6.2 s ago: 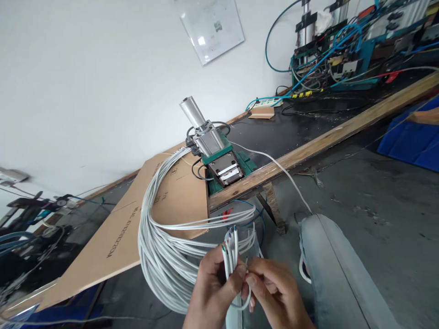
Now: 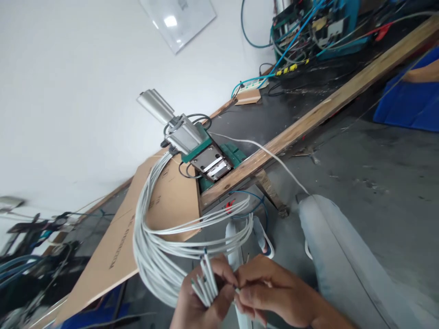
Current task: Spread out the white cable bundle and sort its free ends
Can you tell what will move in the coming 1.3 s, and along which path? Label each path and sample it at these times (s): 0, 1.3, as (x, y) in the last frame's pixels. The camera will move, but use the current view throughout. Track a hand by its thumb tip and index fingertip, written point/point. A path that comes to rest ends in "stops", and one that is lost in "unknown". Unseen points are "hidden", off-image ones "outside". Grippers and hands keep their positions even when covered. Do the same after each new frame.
left hand: (234, 290)/(237, 292) (234, 270)/(229, 282)
right hand: (239, 300)/(248, 319) (236, 278)/(246, 308)

